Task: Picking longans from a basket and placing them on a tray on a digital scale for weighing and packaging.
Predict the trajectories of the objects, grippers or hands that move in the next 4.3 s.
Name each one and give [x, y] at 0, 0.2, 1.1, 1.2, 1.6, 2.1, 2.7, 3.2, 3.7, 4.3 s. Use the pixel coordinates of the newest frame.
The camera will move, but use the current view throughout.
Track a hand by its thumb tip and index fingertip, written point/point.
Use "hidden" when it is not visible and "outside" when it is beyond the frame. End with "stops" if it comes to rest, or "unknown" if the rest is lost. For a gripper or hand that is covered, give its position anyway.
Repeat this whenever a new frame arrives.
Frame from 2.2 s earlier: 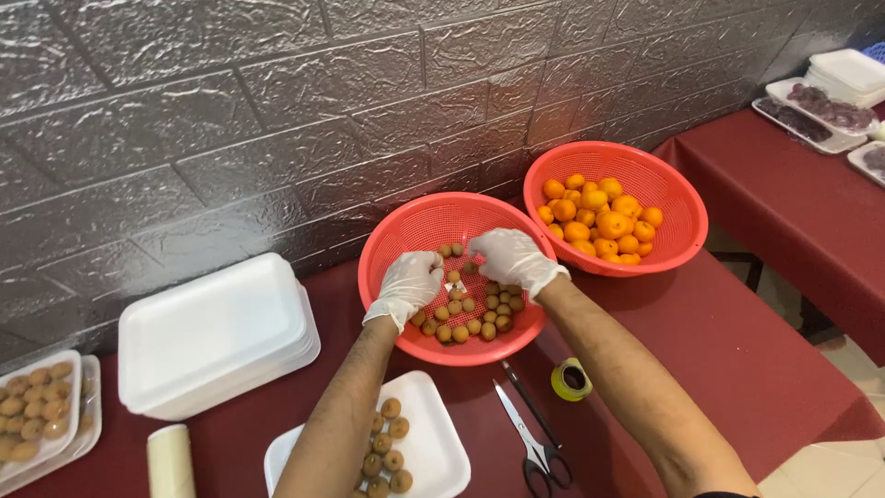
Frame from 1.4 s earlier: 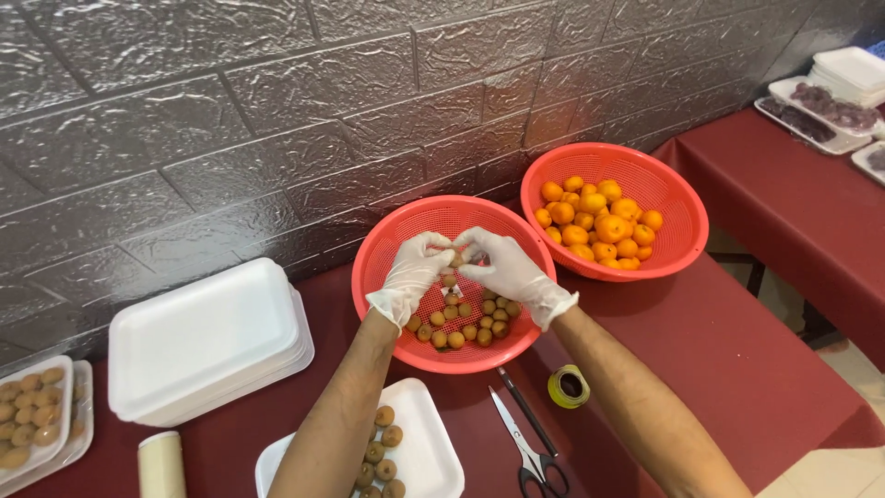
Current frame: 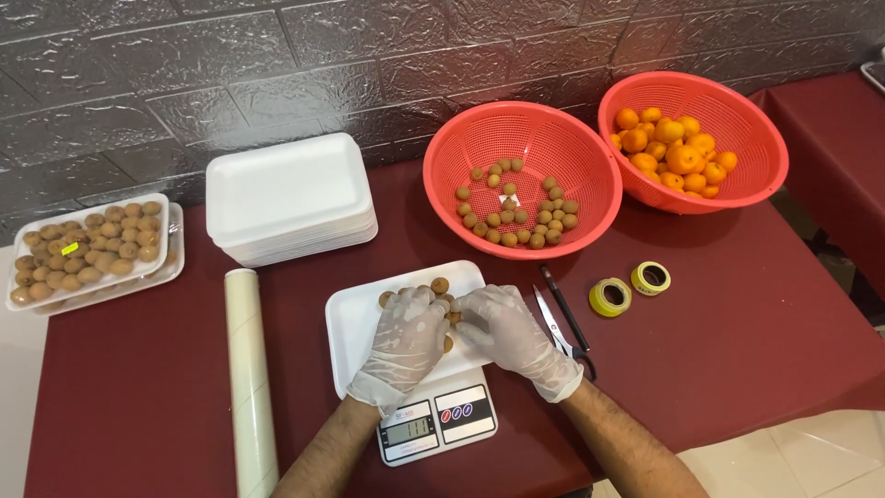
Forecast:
round brown longan: hidden hidden hidden hidden hidden hidden [552, 175] [545, 175] [513, 221] [469, 330]
left hand: [447, 324]/[445, 312] [449, 324]/[443, 314] [439, 293]/[431, 291] [439, 285]/[430, 283] [479, 212]/[476, 212] [535, 196]/[532, 198] [551, 171]/[551, 174] [547, 177]/[545, 166] [507, 231]/[512, 211] [441, 327]/[442, 321]
right hand: [459, 329]/[460, 317] [459, 331]/[464, 320] [467, 326]/[466, 310] [470, 324]/[468, 308] [556, 200]/[553, 188] [575, 205]/[562, 202] [551, 188]/[555, 167] [547, 187]/[545, 167] [517, 233]/[518, 208] [474, 340]/[470, 325]

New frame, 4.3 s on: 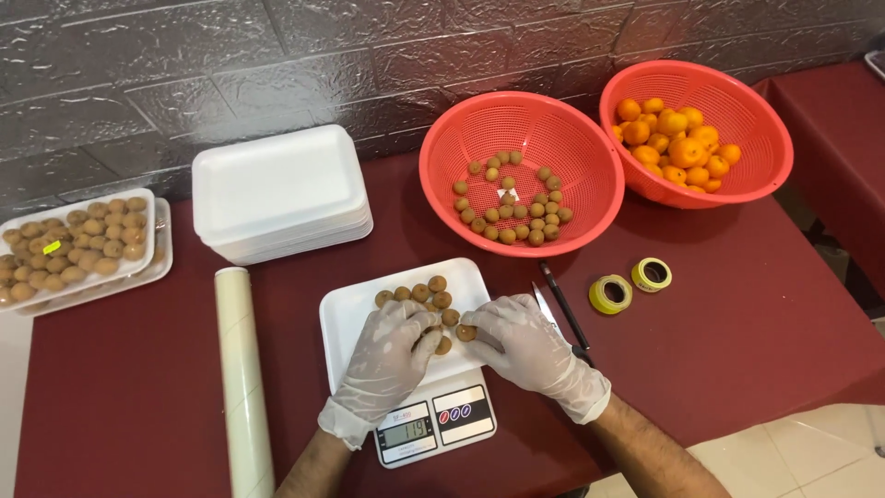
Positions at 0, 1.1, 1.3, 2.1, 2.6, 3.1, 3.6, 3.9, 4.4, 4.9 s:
left hand: [438, 331]/[439, 324] [439, 347]/[435, 334] [438, 347]/[433, 335] [437, 344]/[431, 335] [433, 341]/[429, 332] [427, 308]/[422, 304] [486, 199]/[485, 193] [500, 197]/[503, 197] [522, 193]/[523, 196] [528, 167]/[531, 159]
right hand: [471, 343]/[467, 328] [461, 348]/[460, 329] [458, 347]/[459, 329] [462, 318]/[459, 314] [453, 320]/[446, 307] [479, 300]/[472, 291] [551, 180]/[548, 166] [539, 192]/[530, 185] [543, 210]/[534, 206] [540, 173]/[537, 156]

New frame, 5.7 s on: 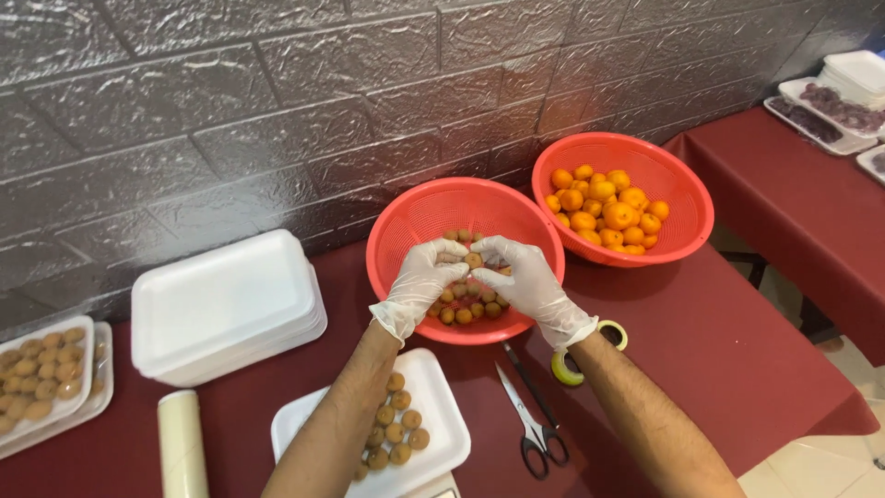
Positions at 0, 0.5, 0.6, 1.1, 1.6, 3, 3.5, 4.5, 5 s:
round brown longan: [473, 260] [428, 370] [422, 378] [412, 375] stops
left hand: [468, 267]/[470, 249] [418, 377]/[422, 363] [412, 387]/[417, 376] [403, 376]/[407, 371] [403, 373]/[400, 379] [432, 254]/[435, 248] [441, 266]/[445, 267] [422, 270]/[424, 274] [437, 256]/[436, 248]
right hand: [470, 275]/[469, 247] [429, 388]/[422, 363] [426, 395]/[416, 370] [420, 395]/[412, 373] [416, 395]/[410, 369] [465, 246]/[459, 240] [455, 269]/[446, 254] [421, 295]/[429, 283] [438, 272]/[431, 248]

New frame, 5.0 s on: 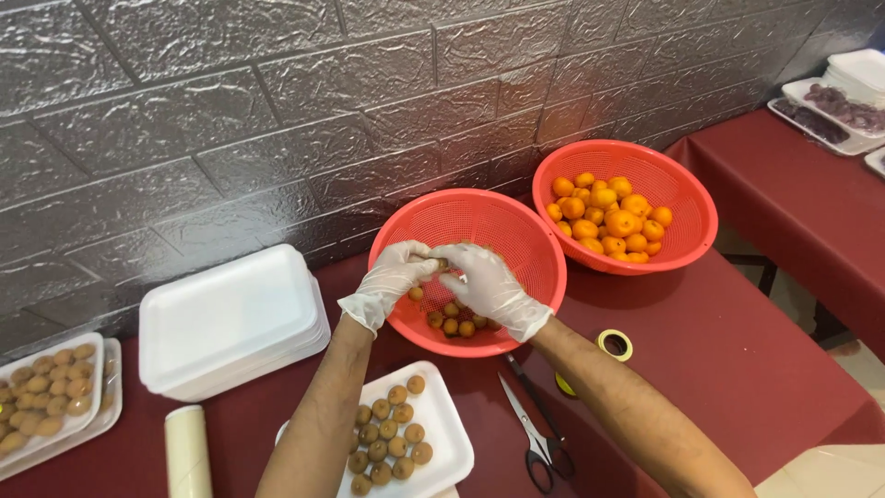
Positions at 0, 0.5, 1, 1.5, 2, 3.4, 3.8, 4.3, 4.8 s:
round brown longan: [441, 263] [437, 370] [426, 401] stops
round brown longan: hidden hidden hidden hidden hidden hidden hidden [432, 260] [452, 257]
left hand: [439, 263]/[438, 255] [432, 385]/[437, 363] [421, 407]/[420, 397] [414, 401]/[409, 401] [410, 376]/[407, 376] [417, 307]/[420, 303] [411, 251]/[421, 247] [413, 251]/[431, 238] [449, 269]/[446, 239]
right hand: [440, 279]/[432, 255] [436, 387]/[437, 360] [426, 419]/[431, 396] [425, 421]/[427, 398] [433, 419]/[432, 395] [461, 317]/[452, 306] [413, 294]/[422, 284] [436, 268]/[428, 254] [453, 261]/[439, 247]

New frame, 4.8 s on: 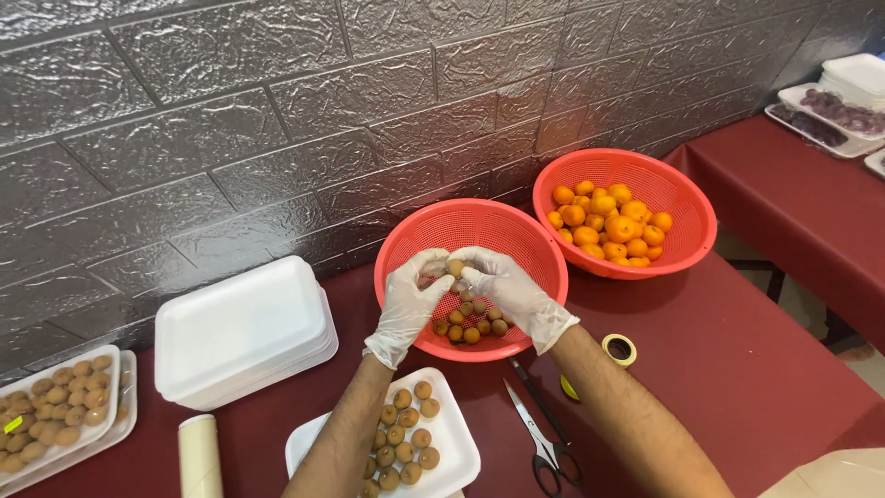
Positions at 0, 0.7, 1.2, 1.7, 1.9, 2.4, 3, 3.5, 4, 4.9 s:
round brown longan: [456, 267] [443, 360] [438, 422] [440, 425] stops
round brown longan: hidden hidden hidden hidden hidden hidden hidden hidden [456, 277] [455, 360]
left hand: [453, 278]/[449, 250] [442, 371]/[440, 351] [432, 433]/[428, 424] [435, 436]/[428, 426] [430, 428]/[426, 421] [410, 339]/[408, 339] [439, 307]/[438, 311] [430, 314]/[433, 318] [444, 286]/[454, 270] [447, 364]/[456, 351]
right hand: [457, 270]/[443, 257] [441, 382]/[437, 352] [442, 446]/[437, 424] [444, 448]/[443, 424] [443, 449]/[444, 423] [495, 333]/[487, 328] [466, 312]/[460, 305] [463, 321]/[456, 317] [457, 288]/[453, 270] [459, 376]/[445, 346]

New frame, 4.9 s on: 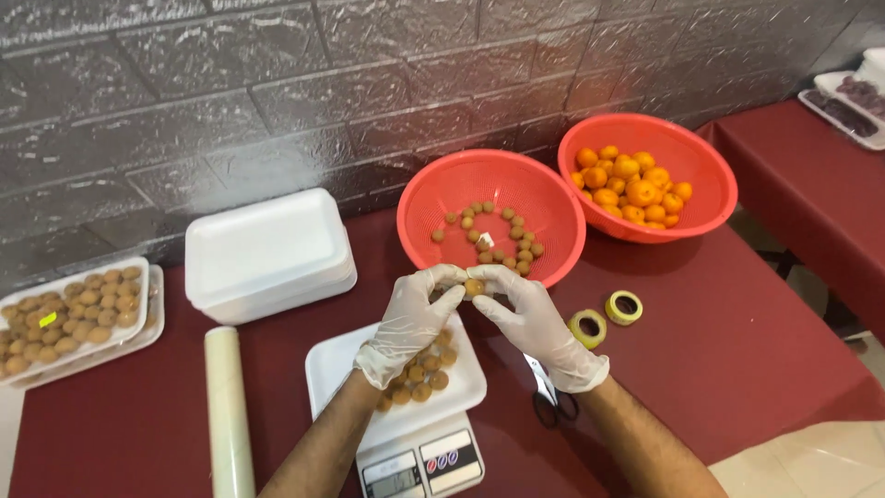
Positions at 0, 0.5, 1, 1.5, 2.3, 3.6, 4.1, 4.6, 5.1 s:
round brown longan: [473, 286] [457, 365] [455, 377] stops
left hand: [464, 290]/[474, 279] [449, 373]/[446, 365] [445, 390]/[435, 383] [445, 388]/[435, 382] [443, 376]/[434, 366] [374, 355]/[374, 350] [397, 360]/[394, 355] [415, 362]/[413, 354] [436, 292]/[430, 288]
right hand: [475, 300]/[465, 272] [462, 375]/[461, 358] [459, 391]/[460, 371] [459, 390]/[460, 369] [458, 389]/[463, 369] [458, 385]/[465, 372] [457, 385]/[466, 371] [457, 390]/[467, 370] [494, 282]/[498, 275]

